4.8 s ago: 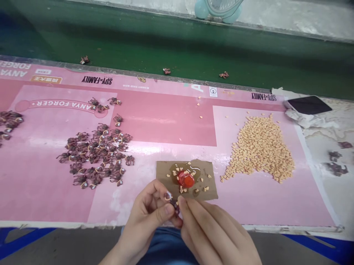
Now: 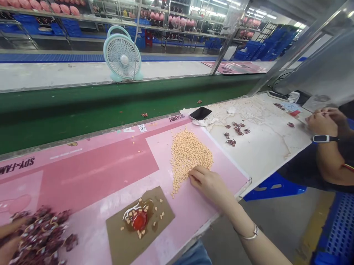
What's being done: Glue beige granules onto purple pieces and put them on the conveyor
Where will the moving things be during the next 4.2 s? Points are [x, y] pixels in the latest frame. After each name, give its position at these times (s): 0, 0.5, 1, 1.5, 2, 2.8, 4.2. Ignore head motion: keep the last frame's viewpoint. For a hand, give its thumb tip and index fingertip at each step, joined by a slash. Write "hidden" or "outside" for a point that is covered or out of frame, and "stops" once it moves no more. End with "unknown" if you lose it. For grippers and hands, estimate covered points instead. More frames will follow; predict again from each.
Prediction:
beige granule: hidden [161, 228] [130, 264] [127, 260] [126, 261] [137, 247] outside
right hand: [192, 175]/[189, 179] [167, 218]/[163, 225] outside outside/[126, 263] [135, 258]/[127, 261] [143, 236]/[140, 246] [131, 254]/outside

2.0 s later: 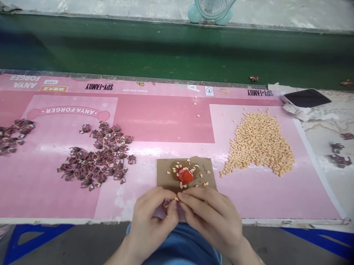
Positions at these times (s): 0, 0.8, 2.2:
purple plastic piece: [166, 204] [171, 202] [172, 212]
beige granule: [176, 198] [185, 194] [177, 207]
left hand: [170, 197]/[177, 206] [175, 196]/[180, 199] [170, 200]/[176, 199]
right hand: [186, 202]/[177, 199] [193, 190]/[188, 195] [186, 197]/[179, 210]

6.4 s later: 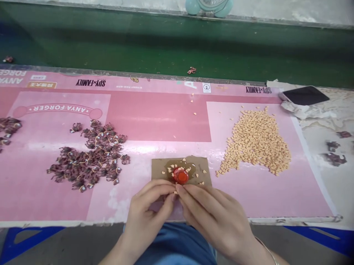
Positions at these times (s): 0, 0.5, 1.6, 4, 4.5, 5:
purple plastic piece: [165, 197] hidden [163, 195] [149, 58] stops
beige granule: [176, 192] [178, 196] [189, 180] hidden hidden hidden
left hand: [170, 191]/[180, 195] [173, 195]/[181, 195] [166, 199]/[167, 194] [101, 65]/[96, 57] [102, 151]/[102, 148] [109, 191]/[110, 171]
right hand: [190, 201]/[177, 189] [187, 191]/[181, 196] [195, 180]/[189, 184] unknown

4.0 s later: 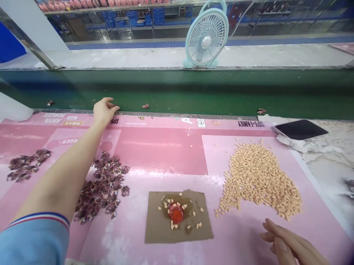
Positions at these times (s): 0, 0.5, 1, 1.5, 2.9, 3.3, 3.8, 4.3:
purple plastic piece: hidden hidden [115, 224] [135, 253] [154, 254] [149, 248] [153, 238] [154, 249]
beige granule: hidden hidden hidden hidden [184, 226] [183, 217] [182, 219] [174, 238]
left hand: [119, 107]/[116, 102] [108, 182]/[109, 180] [107, 225]/[111, 204] [137, 246]/[144, 235] [159, 245]/[167, 248] [151, 248]/[156, 232] [149, 243]/[156, 226] [149, 238]/[155, 229]

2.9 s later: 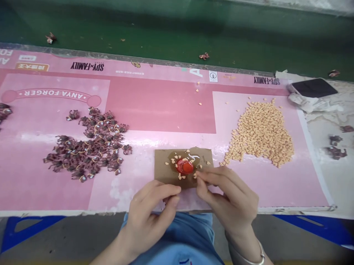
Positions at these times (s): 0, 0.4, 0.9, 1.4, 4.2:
purple plastic piece: [166, 199] [158, 194] [162, 187] [166, 195] [194, 54]
beige granule: [195, 175] [192, 169] [191, 170] [188, 185] hidden
left hand: [170, 192]/[181, 193] [162, 196]/[167, 182] [159, 191]/[167, 177] [162, 187]/[167, 180] unknown
right hand: [200, 175]/[196, 181] [196, 167]/[195, 177] [195, 169]/[193, 179] [192, 180]/[192, 192] [234, 181]/[225, 180]

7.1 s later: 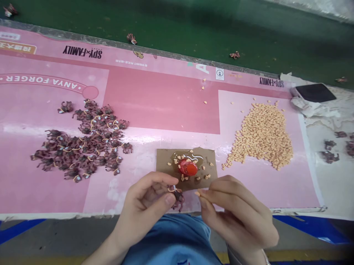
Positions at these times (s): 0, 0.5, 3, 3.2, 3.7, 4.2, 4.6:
purple plastic piece: [176, 197] [179, 202] [213, 25] stops
purple plastic piece: hidden hidden hidden [115, 129] [178, 186] [170, 200] [173, 201]
beige granule: [197, 194] [184, 199] hidden hidden hidden hidden hidden
beige granule: hidden hidden hidden hidden [206, 197] [191, 198] [188, 196]
left hand: [173, 193]/[175, 182] [178, 196]/[175, 188] [101, 126]/[114, 120] [104, 142]/[115, 129] [182, 189]/[183, 184] [181, 193]/[189, 199] [180, 192]/[188, 203]
right hand: [204, 188]/[198, 199] [192, 197]/[183, 198] [251, 165]/[246, 164] [252, 161]/[244, 163] [214, 192]/[211, 201] [198, 192]/[196, 201] [194, 190]/[191, 200]

